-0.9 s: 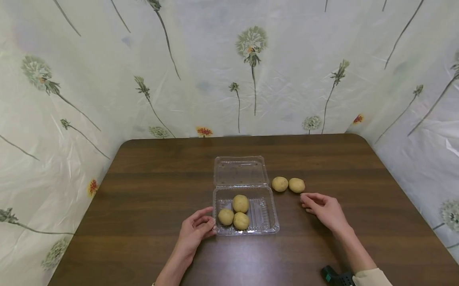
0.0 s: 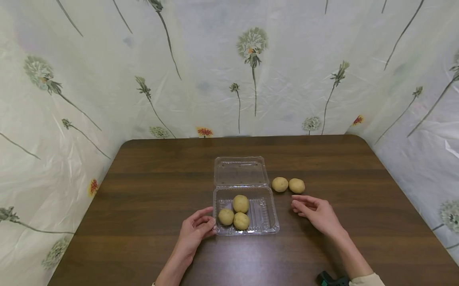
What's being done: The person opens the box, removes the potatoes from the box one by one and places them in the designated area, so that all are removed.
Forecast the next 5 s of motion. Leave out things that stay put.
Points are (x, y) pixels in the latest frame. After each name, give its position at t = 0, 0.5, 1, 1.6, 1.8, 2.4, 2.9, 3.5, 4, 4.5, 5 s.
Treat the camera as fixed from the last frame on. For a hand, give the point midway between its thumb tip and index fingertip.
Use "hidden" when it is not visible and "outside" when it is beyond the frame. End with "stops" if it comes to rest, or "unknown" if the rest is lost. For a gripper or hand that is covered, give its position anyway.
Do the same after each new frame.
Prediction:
right hand: (299, 198) (290, 197) (282, 197) (274, 199) (269, 201) (263, 200) (256, 200) (252, 197) (249, 195) (245, 197) (243, 198)

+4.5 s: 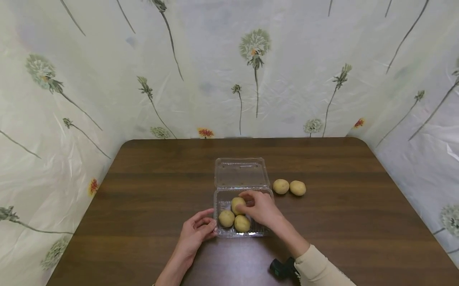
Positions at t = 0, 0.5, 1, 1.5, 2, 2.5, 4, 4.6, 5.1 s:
yellow potato: (239, 206) (238, 206) (242, 202) (244, 205) (248, 205) (253, 204) (267, 202) (272, 202) (275, 203)
right hand: (246, 199) (244, 200) (248, 196) (251, 199) (255, 198) (259, 198) (274, 196) (280, 196) (284, 197)

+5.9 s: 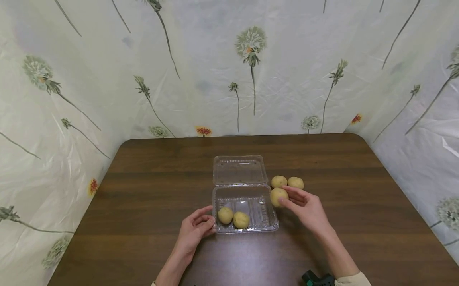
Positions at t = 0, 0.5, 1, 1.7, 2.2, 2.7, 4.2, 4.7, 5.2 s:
right hand: (287, 191) (290, 192) (287, 193) (287, 192) (289, 192) (293, 191) (294, 214) (289, 214) (285, 211)

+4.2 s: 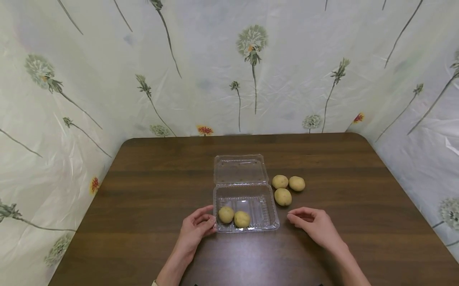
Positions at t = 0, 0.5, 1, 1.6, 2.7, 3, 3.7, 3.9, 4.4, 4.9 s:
right hand: (295, 213) (290, 213) (286, 211) (270, 211) (252, 210) (250, 209) (247, 211) (246, 212) stops

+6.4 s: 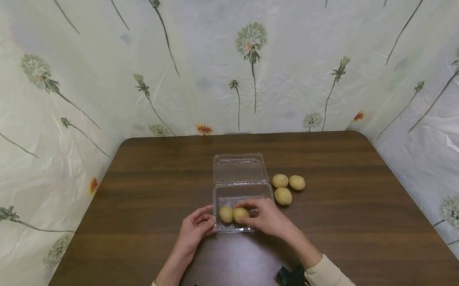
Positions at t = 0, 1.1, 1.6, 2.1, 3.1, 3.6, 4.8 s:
yellow potato: (241, 215) (246, 212) (248, 213) (251, 214) (260, 214) (263, 216) (271, 215)
right hand: (245, 211) (252, 207) (254, 209) (258, 210) (267, 210) (270, 211) (279, 211)

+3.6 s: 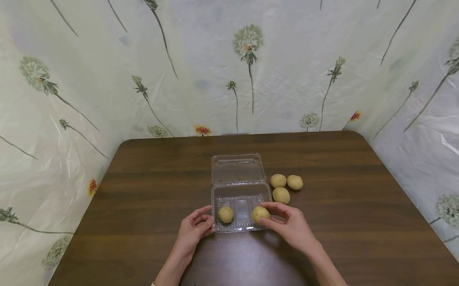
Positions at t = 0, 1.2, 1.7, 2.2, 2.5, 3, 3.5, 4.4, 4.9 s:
yellow potato: (261, 215) (268, 214) (271, 214) (273, 213) (276, 214) (276, 214) (281, 213) (286, 213) (287, 213)
right hand: (268, 211) (276, 210) (278, 210) (281, 209) (283, 209) (285, 209) (289, 208) (294, 207) (296, 207)

